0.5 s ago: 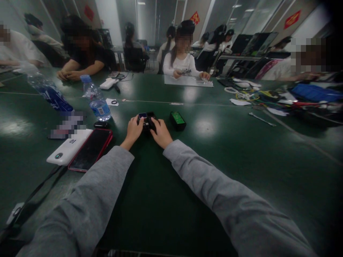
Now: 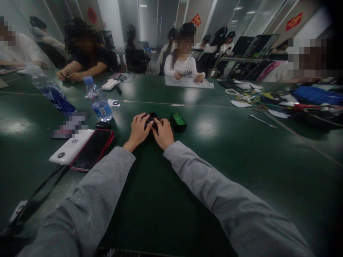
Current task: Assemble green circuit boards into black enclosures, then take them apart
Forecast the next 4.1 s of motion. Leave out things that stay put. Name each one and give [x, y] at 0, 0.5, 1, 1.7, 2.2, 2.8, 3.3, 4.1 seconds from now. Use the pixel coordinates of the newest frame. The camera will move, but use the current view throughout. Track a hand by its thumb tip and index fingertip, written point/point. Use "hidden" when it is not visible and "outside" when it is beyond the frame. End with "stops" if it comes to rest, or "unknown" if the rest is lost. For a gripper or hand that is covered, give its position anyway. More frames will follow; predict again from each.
black plastic enclosure: [178, 123] [179, 122] [172, 121] [171, 121] [167, 121] [173, 119] [177, 118] [165, 122]
green circuit board with display: [178, 119] [179, 120] [171, 123] hidden hidden hidden hidden [176, 116]
left hand: [152, 122]/[150, 116] [158, 130]/[158, 121] [156, 128]/[158, 121] [156, 128]/[158, 121] [156, 128]/[158, 121] [156, 128]/[158, 121] [141, 119]/[138, 113] [142, 119]/[141, 115]
right hand: [153, 128]/[154, 119] [177, 124]/[184, 117] [172, 128]/[173, 118] [175, 129]/[174, 116] [170, 128]/[169, 118] [175, 126]/[176, 116] [177, 126]/[181, 116] [167, 127]/[167, 119]

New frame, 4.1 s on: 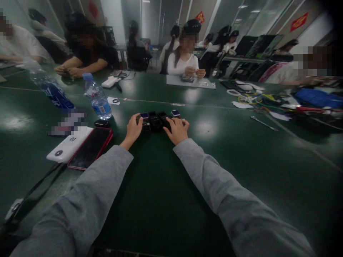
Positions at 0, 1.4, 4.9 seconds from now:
right hand: [166, 126]/[167, 119] [173, 120]/[173, 118] unknown

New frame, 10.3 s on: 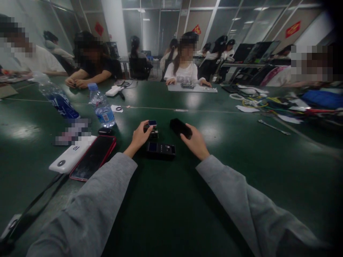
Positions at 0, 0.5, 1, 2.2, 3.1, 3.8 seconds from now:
green circuit board with display: [153, 128] [154, 128] [153, 130] [168, 128] [171, 126] [173, 126]
left hand: [151, 126]/[149, 120] [152, 126]/[150, 121] [145, 125]/[148, 121] [151, 132]/[154, 126] stops

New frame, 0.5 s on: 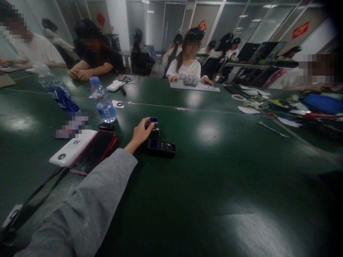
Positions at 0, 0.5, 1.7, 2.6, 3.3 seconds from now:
green circuit board with display: [154, 126] [154, 127] [168, 125] [171, 124] [173, 124]
left hand: [152, 123]/[150, 118] [146, 122]/[149, 118] [152, 129]/[154, 123] stops

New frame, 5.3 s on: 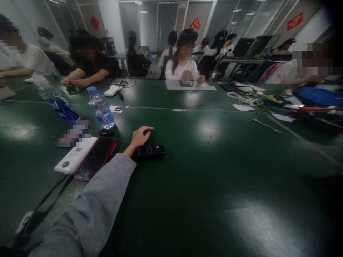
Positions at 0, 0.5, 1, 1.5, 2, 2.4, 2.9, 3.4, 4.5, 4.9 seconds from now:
black plastic enclosure: hidden hidden [284, 165] [161, 132] [157, 133] [158, 133] [169, 128] [170, 129] stops
green circuit board with display: hidden hidden [286, 160] [161, 128] [157, 128] [158, 130] [169, 124] stops
black plastic enclosure: [151, 152] [151, 152] [151, 152] [151, 152] [151, 152] [151, 152] [151, 152] [149, 153] [153, 134] [150, 134]
left hand: [149, 132]/[153, 129] [149, 132]/[153, 130] [150, 132]/[153, 130] [148, 125]/[149, 122] [150, 127]/[149, 123] [152, 127]/[150, 124] [149, 127]/[149, 123] [144, 124]/[147, 122] [152, 129]/[150, 123] [153, 130]/[150, 123]

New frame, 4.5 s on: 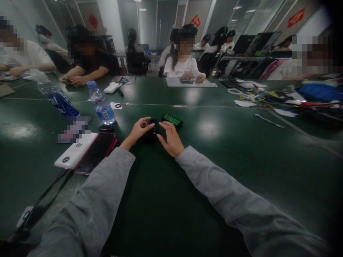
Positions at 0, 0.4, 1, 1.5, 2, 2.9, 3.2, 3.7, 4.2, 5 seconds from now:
black plastic enclosure: [172, 124] [173, 123] [182, 122] [173, 122] [172, 124] [173, 123] [170, 123] [171, 122] [175, 121] [175, 122]
green circuit board with display: [172, 119] [172, 120] [182, 118] [173, 120] [168, 126] hidden hidden hidden hidden hidden
left hand: [153, 125]/[151, 118] [154, 126]/[150, 119] [150, 122]/[145, 118] [150, 122]/[145, 117] [150, 123]/[146, 117] [150, 122]/[145, 118] [150, 122]/[145, 118] [152, 125]/[148, 117] [156, 130]/[149, 117] [159, 134]/[156, 119]
right hand: [159, 136]/[159, 123] [174, 128]/[179, 122] [181, 126]/[188, 121] [175, 128]/[180, 119] [175, 128]/[177, 120] [172, 131]/[172, 121] [169, 133]/[167, 124] [173, 131]/[167, 122] [175, 130]/[171, 121] [175, 130]/[170, 121]

